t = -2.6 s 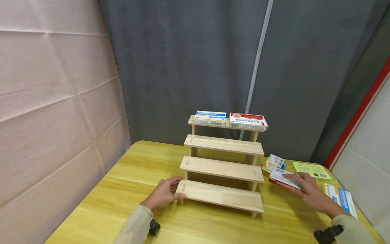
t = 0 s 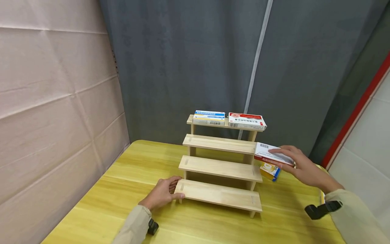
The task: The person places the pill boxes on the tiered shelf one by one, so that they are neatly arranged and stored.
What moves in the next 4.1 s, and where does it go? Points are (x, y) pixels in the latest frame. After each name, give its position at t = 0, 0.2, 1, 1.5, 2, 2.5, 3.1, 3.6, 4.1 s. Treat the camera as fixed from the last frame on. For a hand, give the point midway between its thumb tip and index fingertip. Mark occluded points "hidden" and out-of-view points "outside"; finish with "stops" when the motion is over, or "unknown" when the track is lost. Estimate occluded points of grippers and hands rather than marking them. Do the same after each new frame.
white and dark red pill box: (274, 155) (272, 154) (262, 149) (257, 148) (251, 146) (245, 145) (238, 144) (233, 143) (229, 143)
right hand: (274, 160) (272, 158) (262, 155) (258, 152) (253, 151) (246, 149) (240, 148) (236, 148) (230, 147)

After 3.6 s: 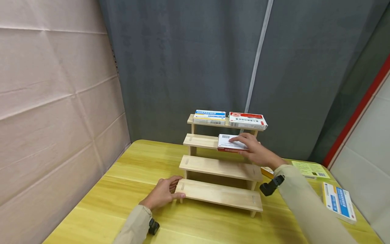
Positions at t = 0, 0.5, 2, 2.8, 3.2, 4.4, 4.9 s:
white and dark red pill box: (233, 143) (229, 143) (216, 140) (209, 139) (207, 140) stops
right hand: (236, 148) (231, 147) (217, 144) (210, 143) (208, 144) stops

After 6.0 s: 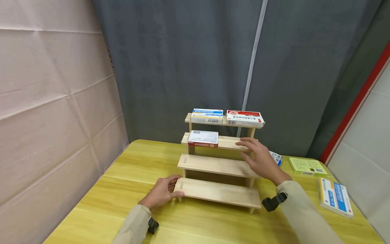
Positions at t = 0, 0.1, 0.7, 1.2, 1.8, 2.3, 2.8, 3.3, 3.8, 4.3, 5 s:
right hand: (239, 150) (246, 151) (276, 161) (291, 171) (306, 183) (314, 192) (322, 199) (329, 202) (330, 201) stops

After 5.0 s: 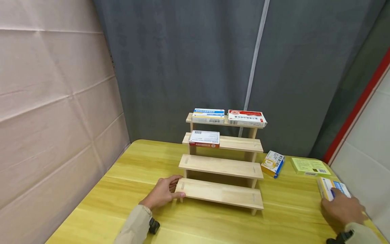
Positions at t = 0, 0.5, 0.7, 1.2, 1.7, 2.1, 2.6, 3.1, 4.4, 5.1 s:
white, blue and yellow pill box: (336, 195) (332, 189) (331, 189) (323, 187) (312, 182) (310, 176) (306, 171) (302, 166) (272, 151) (254, 148)
right hand: (336, 201) (330, 190) (331, 192) (328, 188) (320, 182) (316, 177) (312, 171) (307, 167) (277, 154) (258, 150)

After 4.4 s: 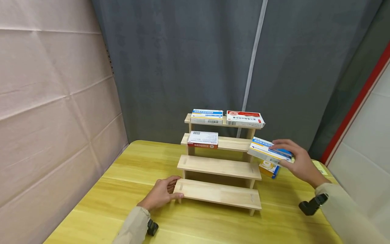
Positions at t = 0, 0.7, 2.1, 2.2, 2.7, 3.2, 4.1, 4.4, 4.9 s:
white, blue and yellow pill box: (270, 152) (252, 148) (244, 143) stops
right hand: (274, 155) (256, 151) (250, 147) (251, 147) (262, 142) (271, 150) (261, 169) (265, 173) (268, 174)

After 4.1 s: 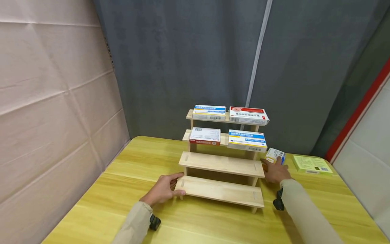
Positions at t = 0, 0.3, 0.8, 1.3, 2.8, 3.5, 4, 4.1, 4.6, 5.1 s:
orange and white vitamin box: (274, 159) (272, 161) (271, 166) (272, 167) (284, 168) (288, 172) (288, 172) (287, 172) (286, 173) (282, 173)
right hand: (264, 166) (268, 171) (271, 172) (272, 172) (289, 165) (294, 169) (293, 169) (292, 169) (290, 170) (285, 174)

